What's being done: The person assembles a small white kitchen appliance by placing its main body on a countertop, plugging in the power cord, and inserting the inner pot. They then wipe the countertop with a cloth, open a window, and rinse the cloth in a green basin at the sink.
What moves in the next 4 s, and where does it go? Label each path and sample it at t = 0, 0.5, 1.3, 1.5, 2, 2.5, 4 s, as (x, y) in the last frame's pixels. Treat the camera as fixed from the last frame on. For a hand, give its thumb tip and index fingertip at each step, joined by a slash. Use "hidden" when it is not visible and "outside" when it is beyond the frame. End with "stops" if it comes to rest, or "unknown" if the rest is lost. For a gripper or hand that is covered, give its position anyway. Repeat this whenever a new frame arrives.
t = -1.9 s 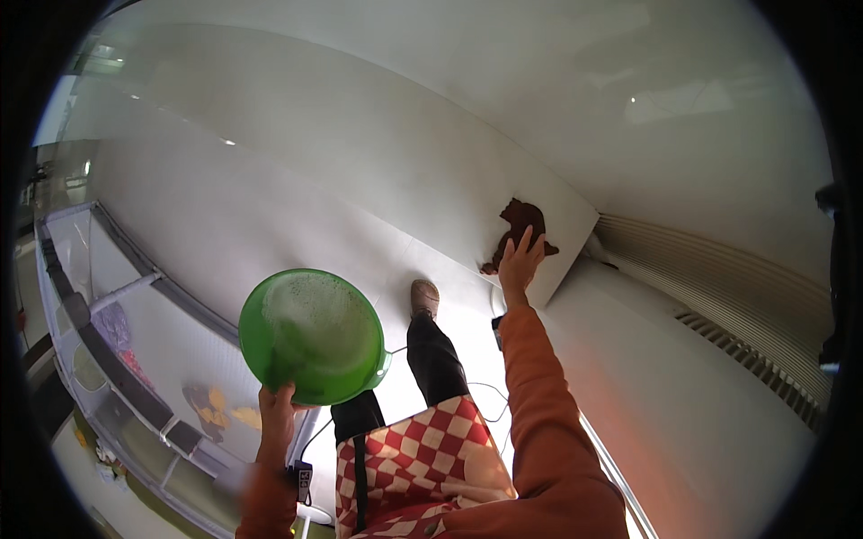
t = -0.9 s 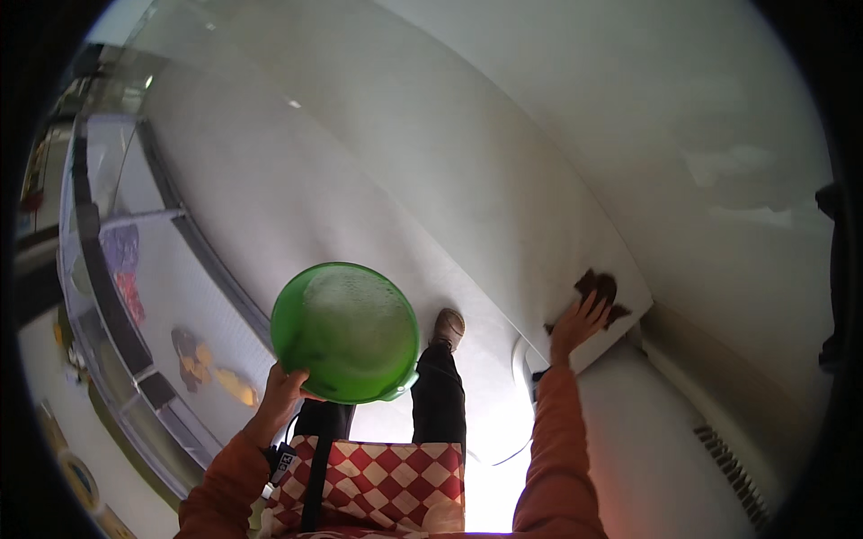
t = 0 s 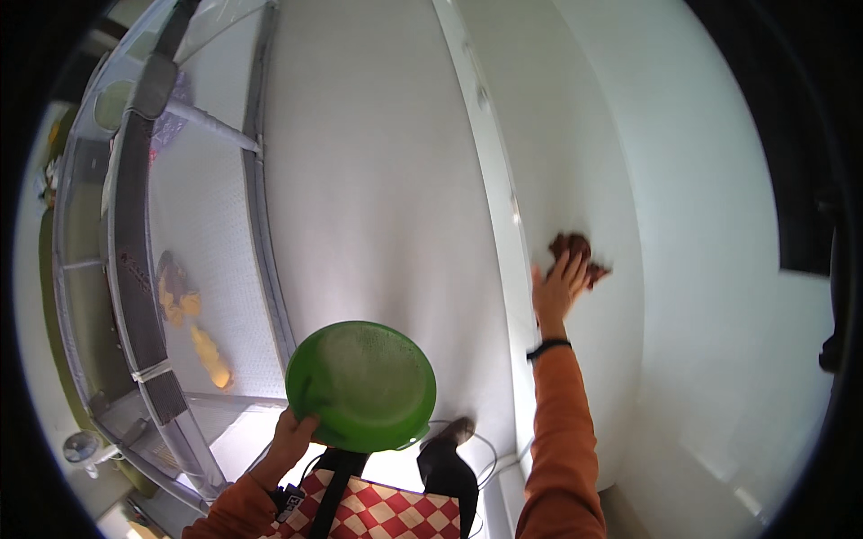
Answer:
green plastic basin: (361, 385) (305, 289) outside outside hidden hidden hidden
brown cleaning cloth: (574, 256) (555, 306) outside outside outside outside hidden
left hand: (316, 416)/(321, 403) (257, 339)/(263, 319) (217, 13)/(232, 13) outside unknown
right hand: (535, 268)/(570, 253) (541, 321)/(561, 293) outside outside outside outside unknown

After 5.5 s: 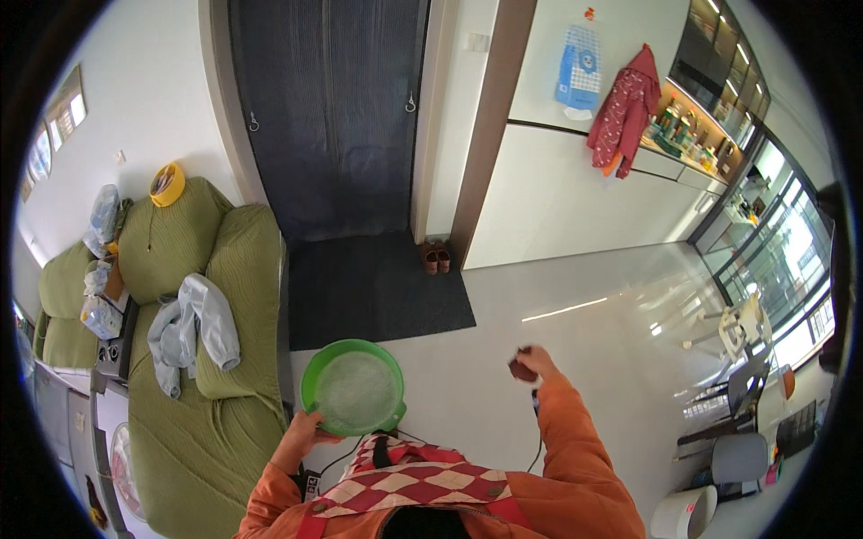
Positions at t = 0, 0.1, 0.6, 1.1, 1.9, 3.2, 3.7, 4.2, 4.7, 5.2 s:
green plastic basin: (353, 387) (354, 360) (359, 240) (362, 215) (382, 187) (429, 265) (536, 291) (596, 303) (578, 277) (474, 228)
brown cleaning cloth: (522, 367) (500, 310) (465, 150) (458, 72) (446, 146) (429, 265) (543, 296) (602, 296) (581, 282) (478, 231)
left hand: (323, 416)/(329, 413) (325, 386)/(330, 386) (335, 253)/(338, 260) (350, 228)/(350, 235) (371, 202)/(371, 205) (402, 276)/(408, 283) (516, 293)/(516, 300) (575, 296)/(575, 303) (559, 278)/(558, 283) (453, 230)/(451, 230)
right hand: (517, 356)/(520, 356) (494, 302)/(498, 298) (462, 144)/(471, 125) (456, 66)/(471, 51) (440, 139)/(439, 140) (429, 263)/(427, 258) (546, 290)/(547, 281) (611, 300)/(613, 285) (623, 249)/(623, 240) (501, 127)/(500, 114)

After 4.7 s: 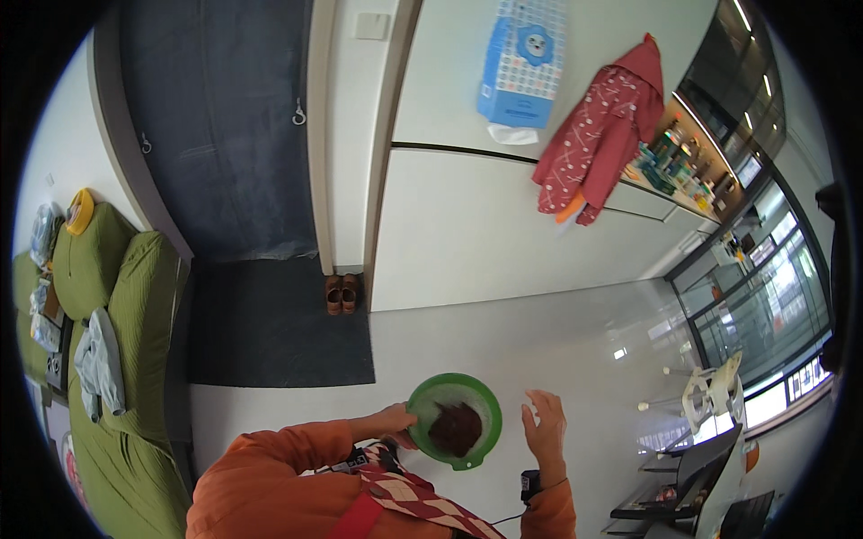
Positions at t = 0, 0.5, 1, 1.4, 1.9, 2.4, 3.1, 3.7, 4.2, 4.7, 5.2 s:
green plastic basin: (454, 419) (336, 315) (290, 250) (286, 238) (310, 248) (404, 323) (552, 448) (601, 478) (659, 483) (706, 478) (707, 490)
brown cleaning cloth: (456, 427) (340, 320) (297, 254) (292, 240) (312, 252) (399, 340) (558, 451) (614, 475) (652, 482) (717, 476) (709, 492)
left hand: (419, 422)/(424, 419) (305, 319)/(310, 311) (261, 262)/(268, 265) (257, 249)/(265, 255) (278, 247)/(287, 250) (374, 300)/(386, 306) (539, 419)/(536, 426) (603, 451)/(594, 458) (659, 463)/(652, 468) (706, 461)/(700, 467) (709, 475)/(703, 478)
right hand: (525, 408)/(529, 394) (361, 180)/(368, 156) (374, 55)/(390, 40) (369, 61)/(388, 41) (305, 256)/(299, 233) (401, 333)/(418, 324) (580, 445)/(584, 445) (622, 475)/(622, 471) (654, 492)/(655, 486) (722, 482)/(722, 482) (710, 494)/(710, 492)

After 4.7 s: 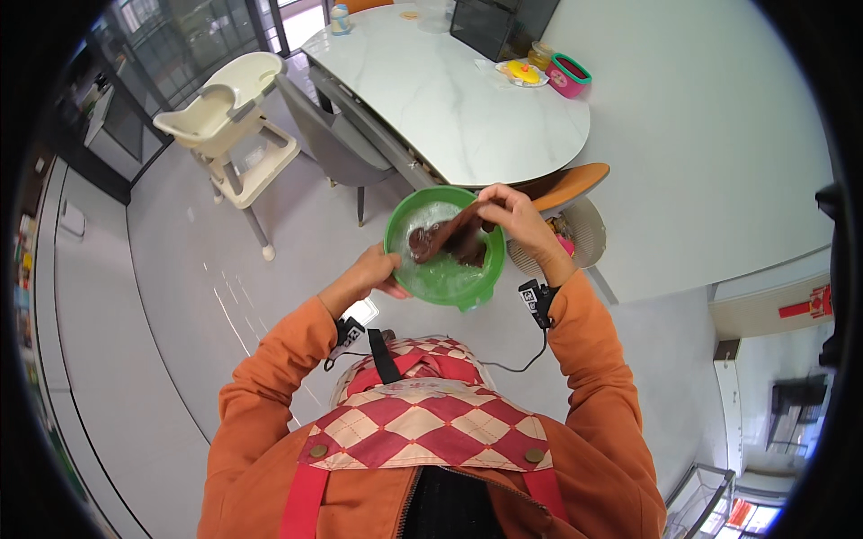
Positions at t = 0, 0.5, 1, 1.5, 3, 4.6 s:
green plastic basin: (445, 247) (466, 160) (463, 151) stops
brown cleaning cloth: (453, 237) (471, 157) (474, 144) (486, 112) (482, 142) hidden
left hand: (399, 263)/(409, 260) (429, 162)/(431, 169) (427, 143)/(428, 151) (492, 133)/(488, 118) (477, 137)/(492, 125) (470, 142)/(473, 142)
right hand: (479, 213)/(478, 208) (479, 152)/(472, 150) (485, 139)/(481, 137) (495, 90)/(491, 90) (470, 137)/(472, 138) (465, 148)/(471, 143)

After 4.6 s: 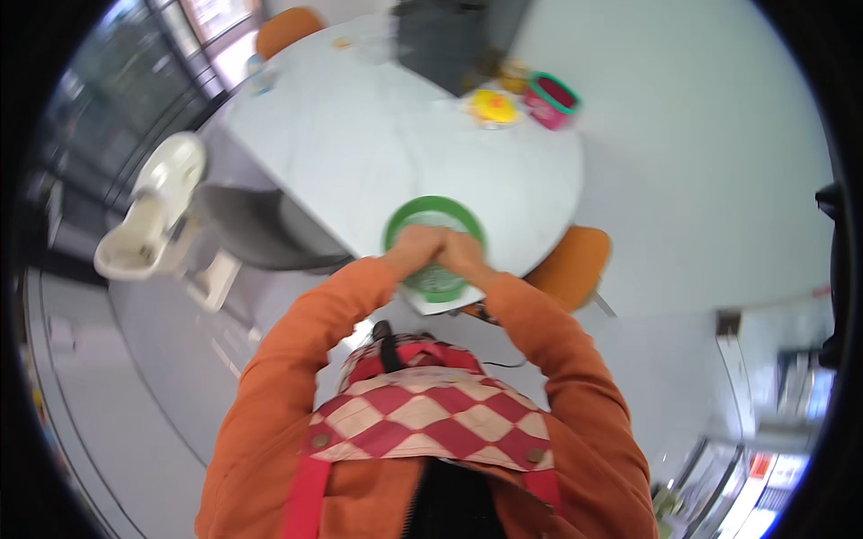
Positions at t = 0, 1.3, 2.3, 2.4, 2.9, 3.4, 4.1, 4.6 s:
green plastic basin: (434, 247) (434, 247) (434, 247) (434, 247) (424, 244) (306, 384) (161, 436) (103, 379)
brown cleaning cloth: hidden (421, 248) (491, 232) (493, 233) (485, 240) (319, 319) (159, 397) (104, 345)
left hand: (433, 246)/(436, 242) (432, 254)/(430, 243) (361, 309)/(351, 302) (371, 302)/(361, 296) (409, 268)/(401, 267) (285, 416)/(283, 381) (172, 463)/(169, 452) (109, 401)/(112, 394)
right hand: (428, 253)/(434, 241) (420, 266)/(425, 246) (468, 245)/(495, 224) (468, 242)/(494, 223) (469, 255)/(470, 230) (355, 384)/(343, 348) (164, 416)/(164, 402) (104, 360)/(109, 353)

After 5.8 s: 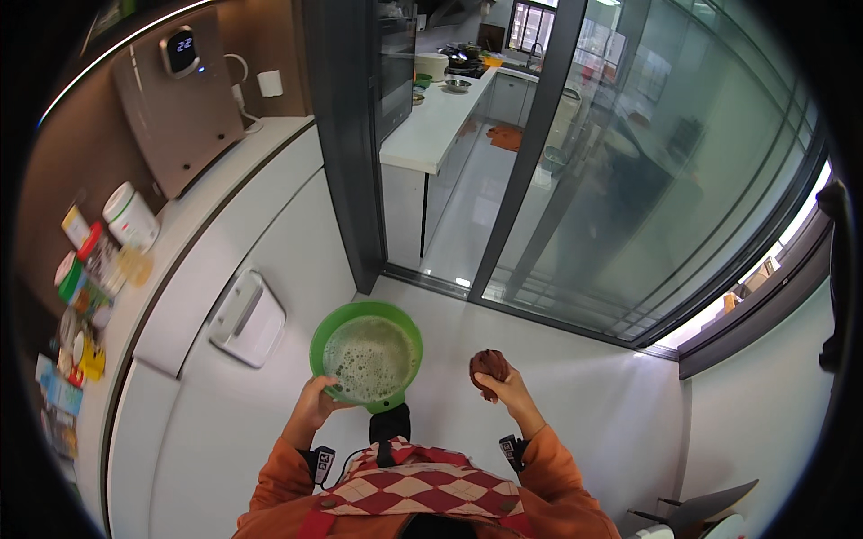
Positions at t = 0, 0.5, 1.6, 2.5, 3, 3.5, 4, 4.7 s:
green plastic basin: (367, 354) (406, 226) (433, 146) (478, 132) (513, 133) (522, 121) (522, 101) (528, 83)
brown cleaning cloth: (488, 369) (518, 254) (508, 107) (515, 153) (560, 186) (576, 152) (550, 105) (548, 89)
left hand: (332, 379)/(344, 369) (373, 232)/(378, 233) (413, 144)/(414, 149) (461, 127)/(464, 134) (497, 124)/(498, 130) (510, 116)/(509, 120) (514, 97)/(511, 101) (520, 79)/(518, 83)
right hand: (480, 375)/(483, 361) (509, 255)/(514, 253) (503, 105)/(510, 107) (510, 152)/(518, 152) (555, 182)/(564, 187) (571, 151)/(576, 153) (548, 105)/(549, 105) (546, 87)/(546, 91)

